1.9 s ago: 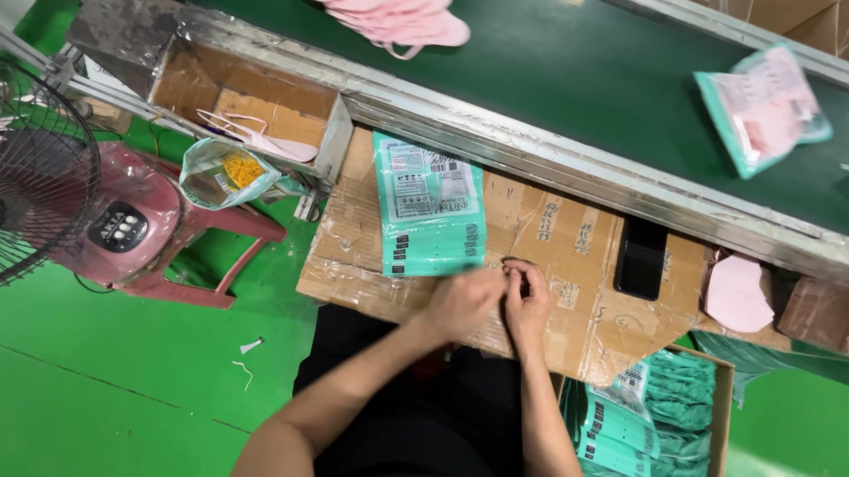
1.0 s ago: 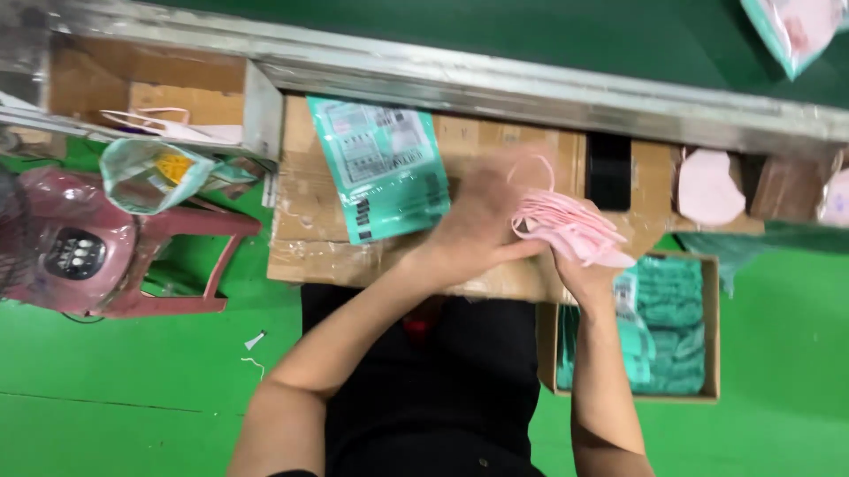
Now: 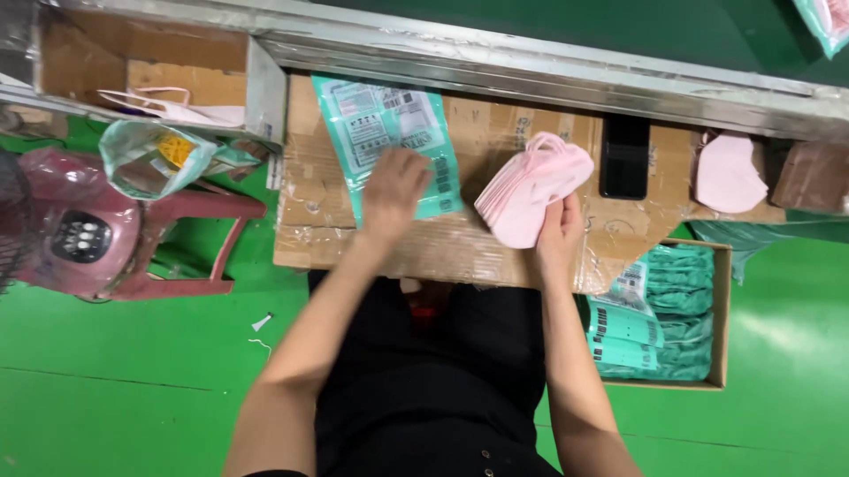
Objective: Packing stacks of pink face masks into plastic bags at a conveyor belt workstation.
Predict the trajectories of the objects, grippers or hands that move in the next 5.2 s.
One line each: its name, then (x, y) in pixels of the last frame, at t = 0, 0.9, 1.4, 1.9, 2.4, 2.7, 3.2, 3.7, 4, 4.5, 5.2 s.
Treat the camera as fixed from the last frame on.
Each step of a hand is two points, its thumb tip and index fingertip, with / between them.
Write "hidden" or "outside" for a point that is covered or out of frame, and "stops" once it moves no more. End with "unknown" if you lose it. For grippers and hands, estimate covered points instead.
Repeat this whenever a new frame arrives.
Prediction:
stack of pink face masks: (533, 189) (477, 194) (473, 169) (477, 192) (482, 244) (488, 260) (462, 271) (460, 281) (457, 286) hidden hidden
teal printed plastic bag: (386, 143) (424, 130) (418, 110) (473, 186) (498, 232) (499, 252) (480, 258) (479, 271) (477, 277) hidden hidden
left hand: (428, 174)/(425, 164) (466, 206)/(467, 197) (446, 182)/(442, 169) (495, 251)/(509, 232) (446, 217)/(450, 201) (449, 222)/(452, 211) (447, 242)/(458, 236) (470, 268)/(472, 257) (443, 237)/(448, 197) (459, 257)/(466, 223) (483, 254)/(486, 246)
right hand: (552, 194)/(548, 177) (488, 182)/(500, 173) (497, 208)/(490, 194) (524, 221)/(532, 203) (552, 222)/(571, 200) (556, 226)/(557, 226) (498, 262)/(506, 252) (475, 276)/(481, 265) (504, 274)/(504, 268) (721, 171)/(717, 160) (503, 199)/(502, 191)

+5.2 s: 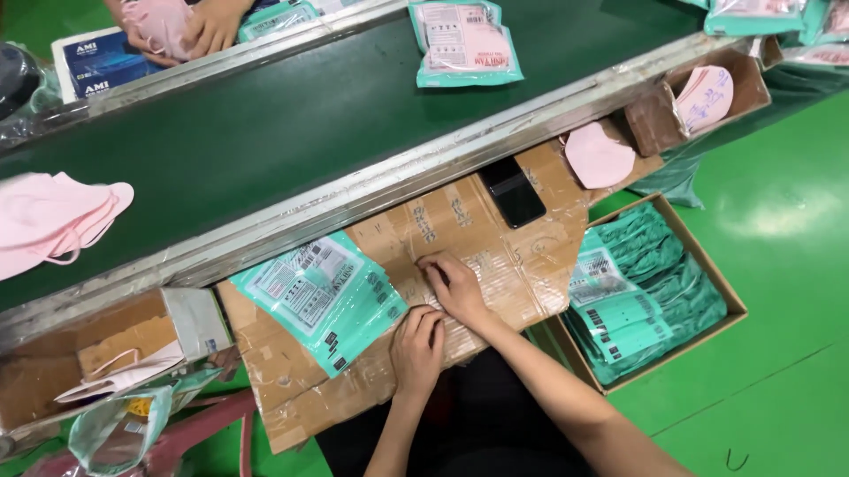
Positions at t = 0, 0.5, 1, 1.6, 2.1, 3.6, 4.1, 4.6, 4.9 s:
stack of pink face masks: (56, 219) (56, 219) (56, 219) (56, 219) (56, 219) (122, 135) (477, 255) (457, 278) (452, 262)
left hand: (441, 323)/(439, 315) (439, 322)/(438, 316) (440, 320)/(439, 314) (441, 321)/(440, 315) (438, 320)/(437, 315) (188, 134)/(151, 96) (470, 298)/(409, 232) (454, 289)/(428, 242) (407, 287)/(401, 262)
right hand: (430, 268)/(424, 263) (429, 267)/(424, 262) (428, 266)/(423, 263) (428, 265)/(423, 262) (427, 266)/(422, 262) (415, 253)/(408, 251) (481, 260)/(483, 240) (470, 294)/(472, 249) (480, 246)/(474, 229)

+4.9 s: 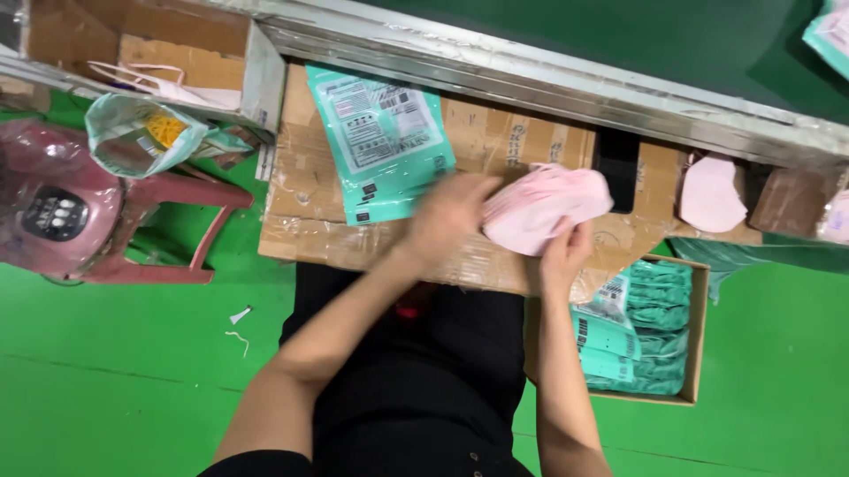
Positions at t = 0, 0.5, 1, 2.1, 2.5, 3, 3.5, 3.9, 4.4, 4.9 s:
stack of pink face masks: (544, 208) (440, 171) (495, 174) (479, 215) (467, 178) (475, 215) (484, 258) (468, 252) (465, 263) (457, 279)
teal printed plastic bag: (379, 135) (370, 121) (381, 135) (471, 135) (434, 122) (479, 213) (494, 247) (476, 246) (480, 257) (485, 272)
left hand: (478, 204)/(492, 178) (409, 157)/(414, 147) (388, 180)/(399, 172) (443, 200)/(422, 164) (448, 196)/(444, 183) (491, 227)/(490, 186) (446, 211)/(447, 207) (452, 228)/(452, 221) (466, 253)/(469, 247) (468, 260)/(468, 253)
right hand: (563, 213)/(566, 196) (466, 158)/(457, 144) (530, 164)/(516, 140) (495, 200)/(502, 187) (482, 224)/(473, 211) (497, 237)/(510, 221) (556, 223)/(560, 221) (502, 242)/(510, 239) (479, 260)/(487, 250) (479, 270)/(488, 260)

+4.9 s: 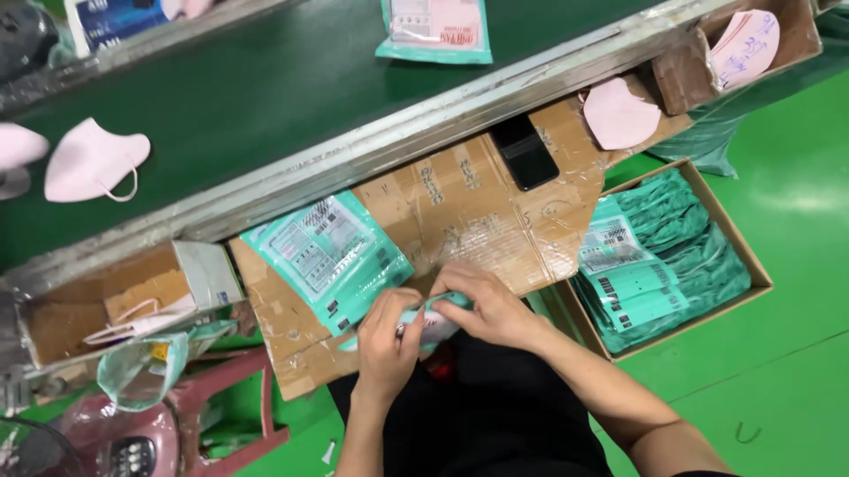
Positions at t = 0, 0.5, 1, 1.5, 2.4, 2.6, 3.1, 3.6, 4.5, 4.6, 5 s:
stack of pink face masks: (93, 162) (93, 162) (93, 162) (93, 162) (93, 162) (93, 162) (93, 162) (93, 162) (93, 162) (93, 162) (256, 67)
teal printed plastic bag: (424, 319) (421, 322) outside hidden hidden hidden hidden hidden hidden hidden hidden
left hand: (420, 309)/(414, 304) (388, 304)/(388, 305) (398, 299)/(386, 273) (437, 299)/(437, 289) (434, 299)/(431, 292) (436, 297)/(432, 289) (432, 300)/(428, 292) (352, 274)/(343, 256) (256, 217)/(145, 207) (246, 185)/(122, 170) (308, 73)/(288, 30)
right hand: (435, 310)/(438, 298) (451, 299)/(455, 289) (729, 58)/(718, 35) (430, 259)/(425, 246) (421, 257)/(416, 251) (425, 255)/(419, 252) (419, 257)/(414, 253) (419, 256)/(414, 252) (417, 256)/(413, 255) (416, 256)/(413, 254) (445, 230)/(443, 209)

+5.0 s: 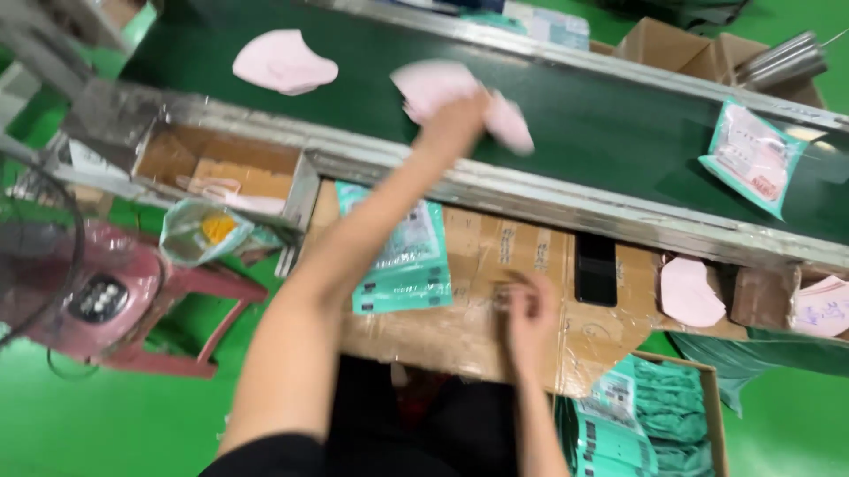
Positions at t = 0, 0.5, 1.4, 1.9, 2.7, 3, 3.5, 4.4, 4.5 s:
stack of pink face masks: (458, 101) (517, 318) (502, 327) (509, 294) (433, 298) (446, 298) (455, 257) (462, 334) (467, 340)
teal printed plastic bag: (401, 244) (401, 244) (401, 244) (386, 240) (410, 248) (426, 237) (452, 253) (467, 328) (471, 333)
left hand: (488, 125)/(497, 94) (499, 359)/(491, 267) (494, 345)/(487, 275) (404, 280)/(405, 272) (413, 281)/(416, 276) (413, 283)/(386, 249) (465, 322)/(468, 313) (431, 298)/(428, 294) (436, 299)/(434, 293)
right hand: (513, 291)/(521, 274) (508, 349)/(550, 288) (487, 348)/(539, 297) (534, 303)/(526, 294) (447, 293)/(458, 288) (472, 286)/(477, 281) (473, 307)/(465, 302) (528, 308)/(529, 302) (526, 307)/(526, 301)

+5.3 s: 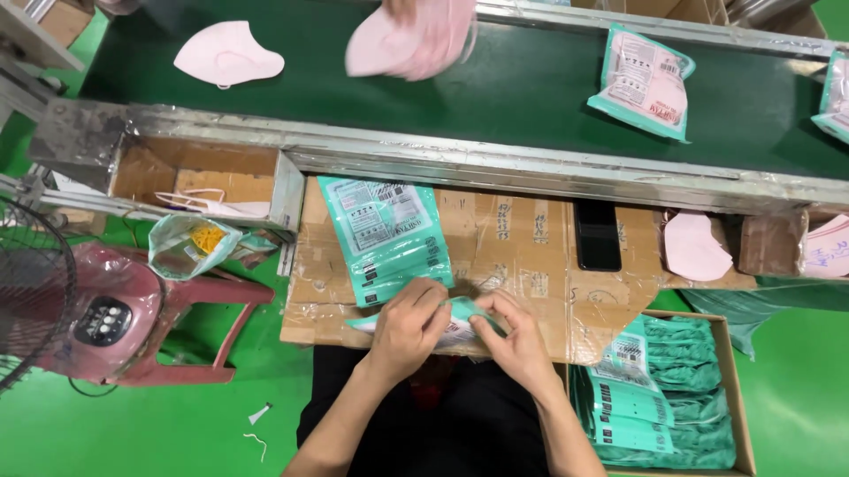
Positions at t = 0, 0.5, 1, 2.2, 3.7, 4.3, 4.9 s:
stack of pink face masks: (228, 54) (228, 54) (228, 54) (228, 54) (228, 54) (228, 54) (346, 58)
left hand: (446, 305)/(444, 298) (430, 314)/(432, 301) (433, 319)/(436, 295) (462, 327)/(464, 319) (360, 241)/(327, 214) (346, 234)/(326, 207) (383, 80)/(386, 66)
right hand: (471, 319)/(477, 313) (471, 323)/(468, 316) (751, 226)/(759, 210) (505, 282)/(500, 276) (443, 263)/(462, 231) (464, 260)/(474, 237) (476, 257)/(486, 235)

